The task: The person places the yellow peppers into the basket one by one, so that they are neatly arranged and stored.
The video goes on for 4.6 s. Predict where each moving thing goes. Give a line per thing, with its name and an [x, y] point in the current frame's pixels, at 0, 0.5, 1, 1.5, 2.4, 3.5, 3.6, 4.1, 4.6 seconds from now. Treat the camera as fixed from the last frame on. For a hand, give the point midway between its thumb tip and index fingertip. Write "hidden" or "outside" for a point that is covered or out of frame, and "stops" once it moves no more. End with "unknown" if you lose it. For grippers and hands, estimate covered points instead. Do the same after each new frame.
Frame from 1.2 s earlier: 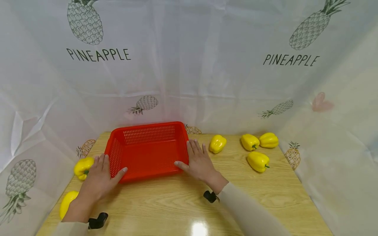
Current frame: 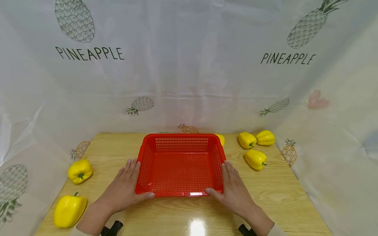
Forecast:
yellow bell pepper: [221, 140] [221, 140] [221, 140] [221, 140] [221, 140] [219, 139] [219, 138] [225, 144] [226, 146]
right hand: [217, 179] [214, 181] [214, 180] [215, 176] [231, 151] [220, 144] [220, 144] [229, 145] [229, 149]

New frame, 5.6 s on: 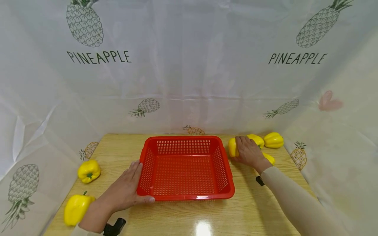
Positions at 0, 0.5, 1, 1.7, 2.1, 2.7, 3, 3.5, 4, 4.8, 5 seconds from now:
yellow bell pepper: [234, 147] [237, 146] [239, 144] [225, 136] [199, 139] [179, 151] [173, 154] [165, 157] stops
right hand: [237, 150] [241, 149] [242, 146] [228, 138] [201, 141] [180, 153] [174, 157] [166, 161] stops

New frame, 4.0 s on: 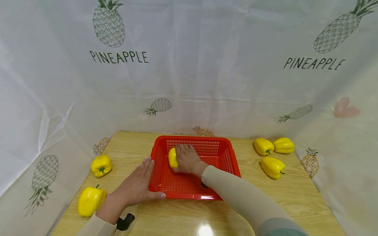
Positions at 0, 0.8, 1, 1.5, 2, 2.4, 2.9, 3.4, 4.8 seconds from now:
right hand: [174, 161] [175, 161] [175, 162] [176, 159] [185, 151] [200, 145] [239, 144] [274, 162] [273, 167]

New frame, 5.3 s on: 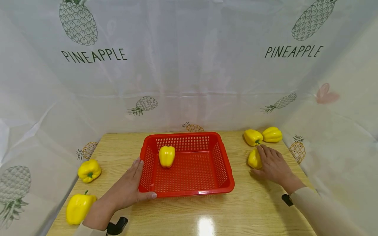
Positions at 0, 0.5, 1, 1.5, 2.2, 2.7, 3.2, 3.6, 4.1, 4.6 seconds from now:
yellow bell pepper: [255, 159] [254, 157] [254, 157] [254, 157] [253, 155] [250, 154] [246, 152] [242, 147] [234, 140] [216, 134]
right hand: [258, 160] [258, 159] [259, 160] [258, 160] [257, 158] [255, 157] [252, 154] [248, 149] [241, 142] [222, 136]

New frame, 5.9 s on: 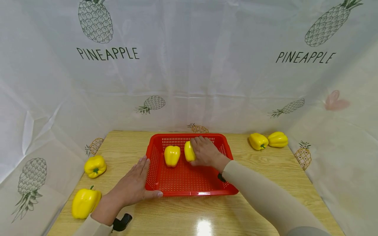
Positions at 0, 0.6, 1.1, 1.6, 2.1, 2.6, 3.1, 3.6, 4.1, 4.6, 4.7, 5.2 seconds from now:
right hand: [191, 154] [191, 156] [190, 157] [190, 158] [189, 159] [189, 158] [188, 158] [188, 157] [193, 154] [206, 144] [211, 143] [240, 137]

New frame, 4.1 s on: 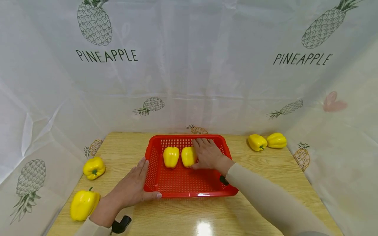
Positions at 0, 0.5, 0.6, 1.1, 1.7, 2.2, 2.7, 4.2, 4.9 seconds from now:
yellow bell pepper: [257, 142] [257, 142] [257, 142] [257, 142] [254, 139] [254, 140] [252, 141] [254, 151] [254, 151]
right hand: [192, 155] [205, 145] [209, 144] [238, 138] [260, 143] [260, 145] [258, 146] [257, 153] [258, 153]

